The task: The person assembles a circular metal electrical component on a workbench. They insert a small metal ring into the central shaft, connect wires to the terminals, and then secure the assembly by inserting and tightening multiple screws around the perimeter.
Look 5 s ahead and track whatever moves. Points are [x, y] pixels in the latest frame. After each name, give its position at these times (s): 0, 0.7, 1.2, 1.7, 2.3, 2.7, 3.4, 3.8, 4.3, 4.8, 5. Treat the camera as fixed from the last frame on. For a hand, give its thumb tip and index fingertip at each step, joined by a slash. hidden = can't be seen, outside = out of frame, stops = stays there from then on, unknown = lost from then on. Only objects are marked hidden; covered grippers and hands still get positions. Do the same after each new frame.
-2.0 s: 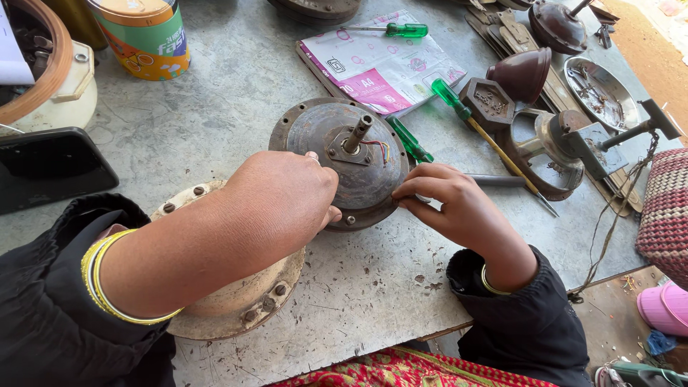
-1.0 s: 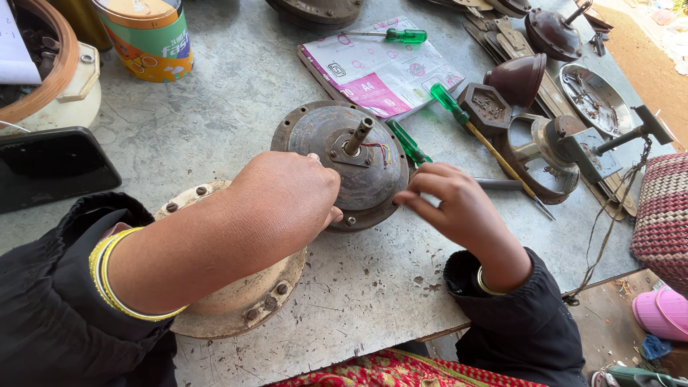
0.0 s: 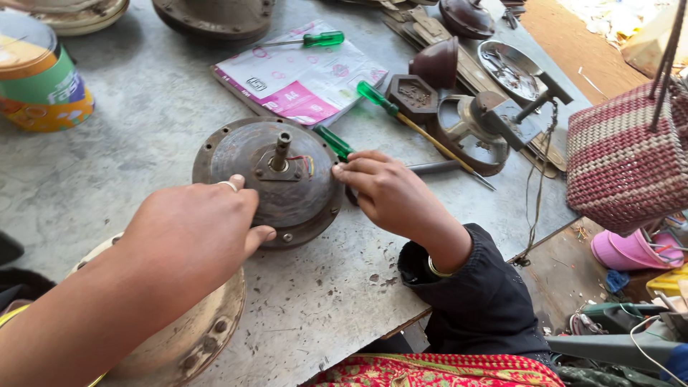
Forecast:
left hand: [269, 238]/[231, 220] [269, 238]/[239, 200] [266, 219]/[249, 200] [263, 219]/[244, 209] [265, 226]/[242, 210] [262, 232]/[242, 207] [265, 239]/[242, 201] [265, 239]/[239, 203] [266, 240]/[239, 206] [267, 239]/[239, 210] [265, 240]/[237, 214]
right hand: [358, 190]/[335, 173] [460, 108]/[463, 102] [488, 126]/[491, 114] [486, 114]/[488, 111] [470, 102]/[474, 98] [349, 208]/[344, 195] [349, 200]/[341, 190] [348, 201]/[341, 191] [347, 201]/[341, 191] [342, 202]/[343, 189] [338, 202]/[346, 190]

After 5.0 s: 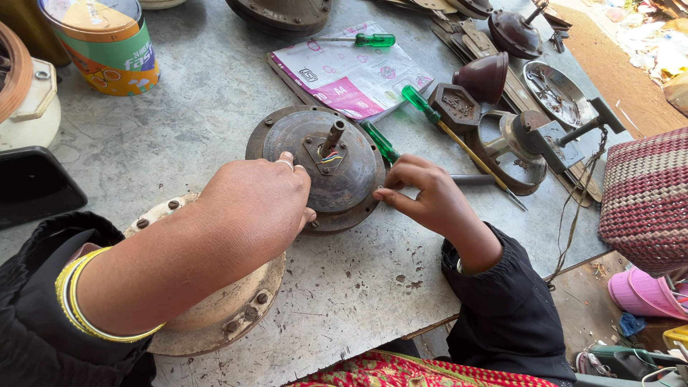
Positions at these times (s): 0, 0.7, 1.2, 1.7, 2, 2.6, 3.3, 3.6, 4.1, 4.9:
small metal screw: hidden hidden hidden hidden hidden hidden [392, 193] [369, 213] stops
right hand: [378, 196]/[386, 185] [501, 126]/[508, 116] [537, 121]/[528, 123] [534, 126]/[525, 122] [530, 128]/[525, 122] [530, 126]/[524, 122] [400, 196]/[402, 185] [371, 223]/[372, 211] [376, 218]/[370, 207] [364, 212]/[378, 202]

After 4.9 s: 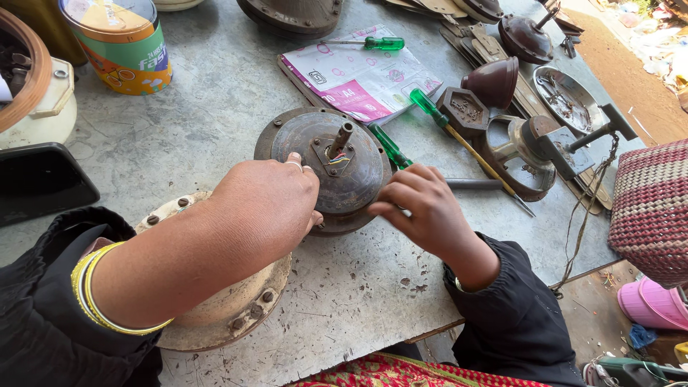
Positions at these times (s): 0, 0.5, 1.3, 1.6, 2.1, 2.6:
right hand: [369, 213]/[383, 203] [374, 212]/[381, 204] [394, 185]/[396, 148] [385, 195]/[391, 137] [509, 131]/[502, 125] [549, 159]/[544, 146]

